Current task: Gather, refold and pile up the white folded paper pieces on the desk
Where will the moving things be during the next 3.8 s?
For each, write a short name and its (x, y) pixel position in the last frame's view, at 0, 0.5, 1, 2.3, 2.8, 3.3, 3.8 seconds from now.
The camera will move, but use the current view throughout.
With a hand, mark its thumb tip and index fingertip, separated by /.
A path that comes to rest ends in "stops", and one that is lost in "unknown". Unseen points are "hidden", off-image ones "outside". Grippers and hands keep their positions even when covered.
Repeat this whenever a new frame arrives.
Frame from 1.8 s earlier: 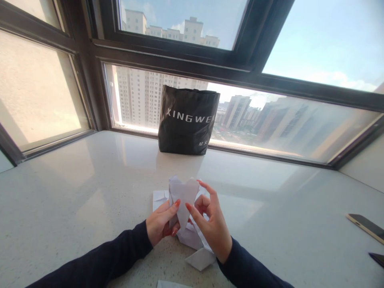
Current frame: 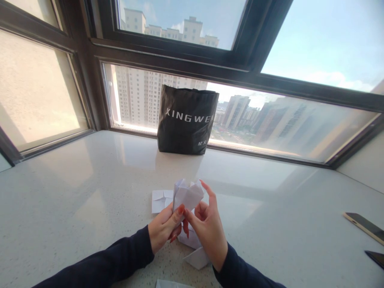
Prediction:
white paper heart stack: (187, 198) (185, 200) (188, 199) (151, 169) stops
left hand: (183, 206)/(187, 221) (180, 200)/(189, 223) (188, 207)/(189, 217) (150, 172)/(143, 160) (149, 173)/(151, 166) (151, 176)/(154, 167) (153, 172)/(151, 160)

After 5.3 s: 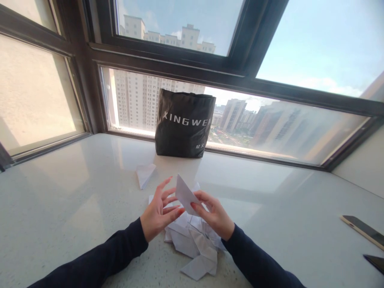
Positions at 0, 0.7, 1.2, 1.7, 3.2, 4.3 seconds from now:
white folded paper boat: (187, 196) (174, 199) (170, 197) (175, 201) (190, 195) (172, 201)
white folded paper boat: hidden (197, 198) (185, 193) (178, 202) hidden hidden
left hand: (183, 211)/(176, 183) (175, 202)/(171, 196) (178, 208)/(172, 194) (181, 212)/(176, 198) (182, 193)/(179, 194) (174, 199)/(173, 212)
right hand: (194, 205)/(188, 202) (207, 203)/(195, 192) (193, 198)/(190, 186) (188, 207)/(181, 195) (200, 194)/(199, 197) (186, 204)/(187, 202)

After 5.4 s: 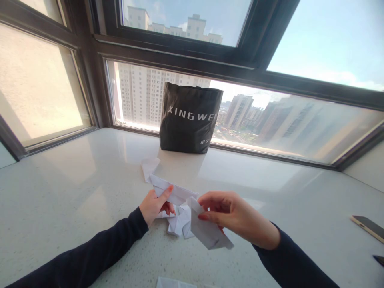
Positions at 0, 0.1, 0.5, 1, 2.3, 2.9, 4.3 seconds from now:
white folded paper boat: (174, 193) (176, 194) (174, 192) (174, 197) (184, 203) (194, 187) (199, 203)
white folded paper boat: (208, 227) (202, 205) (219, 202) (203, 197) (187, 202) hidden hidden
left hand: (175, 188)/(176, 202) (177, 190)/(176, 205) (176, 189)/(176, 200) (181, 195)/(182, 212) (188, 207)/(191, 216) (190, 190)/(189, 179) unknown
right hand: (200, 218)/(198, 211) (207, 209)/(205, 208) (223, 205)/(224, 206) (216, 198)/(208, 197) (197, 209)/(189, 186) (202, 188)/(198, 188) (208, 206)/(203, 206)

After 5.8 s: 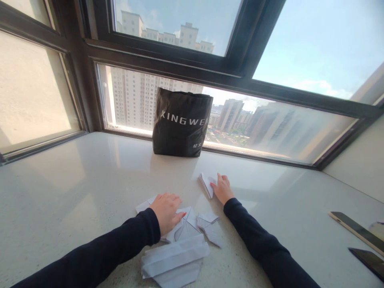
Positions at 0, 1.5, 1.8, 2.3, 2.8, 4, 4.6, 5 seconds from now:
white folded paper boat: (175, 262) (168, 275) (177, 264) (180, 266) (172, 263) (170, 267) (174, 270) (191, 262)
left hand: (182, 214)/(182, 205) outside/(145, 266) outside/(162, 251) (166, 282)/(168, 256) outside/(160, 260) outside/(156, 265) outside/(160, 269) (176, 278)/(163, 263)
right hand: (212, 180)/(214, 174) outside/(179, 271) (194, 276)/(193, 261) (191, 280)/(181, 257) (185, 276)/(183, 269) (183, 287)/(179, 264) (184, 281)/(187, 270) (193, 280)/(193, 270)

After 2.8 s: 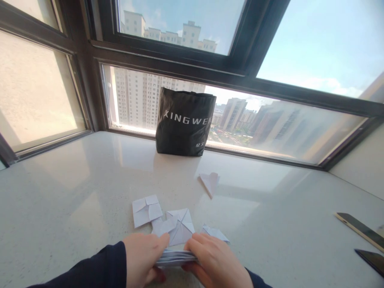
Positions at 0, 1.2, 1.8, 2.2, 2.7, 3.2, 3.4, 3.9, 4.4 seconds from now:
white folded paper boat: (176, 258) (175, 261) (179, 264) (195, 257) (216, 211) (216, 208) (220, 204) (220, 208) (219, 208)
left hand: (160, 282)/(165, 254) outside/(161, 259) (172, 286)/(166, 262) (181, 271)/(168, 257) (208, 250)/(209, 231) (206, 215)/(201, 198) (209, 205)/(207, 198) (208, 204)/(207, 206) (206, 200)/(201, 190)
right hand: (189, 270)/(187, 264) (187, 281)/(184, 259) (189, 275)/(191, 265) (198, 274)/(198, 264) (226, 213)/(229, 214) (222, 211)/(225, 207) (223, 209)/(225, 206) (228, 205)/(229, 205) (229, 206)/(229, 194)

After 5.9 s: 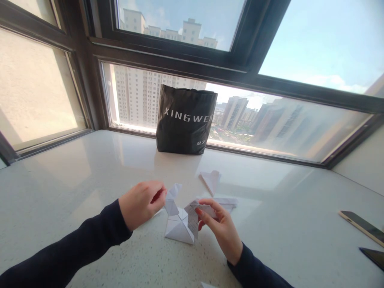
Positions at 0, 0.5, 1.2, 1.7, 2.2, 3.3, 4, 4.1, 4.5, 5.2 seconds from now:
white origami bird: (172, 199) (187, 215) (194, 209) (205, 197) (202, 220) (198, 224) (200, 237) (200, 240) (215, 266) (230, 231)
white patterned origami bird: (197, 215) (201, 227) (197, 210) hidden hidden hidden hidden hidden hidden hidden
white origami bird: (208, 286) (208, 286) (208, 286) (192, 250) (180, 222) (189, 220) hidden hidden hidden hidden
left hand: (166, 196)/(162, 206) (188, 206)/(184, 220) (190, 212)/(183, 213) outside/(220, 285) (192, 230)/(184, 221) (186, 251)/(195, 233) (199, 247)/(198, 246) (205, 260)/(201, 239) (202, 274)/(196, 282) (185, 232)/(189, 235)
right hand: (198, 211)/(197, 207) (200, 223)/(203, 189) (194, 219)/(198, 217) (209, 208)/(212, 206) (210, 228)/(214, 226) (207, 231)/(207, 234) (207, 240)/(203, 233) (209, 246)/(207, 250) (208, 273)/(206, 278) (230, 232)/(233, 233)

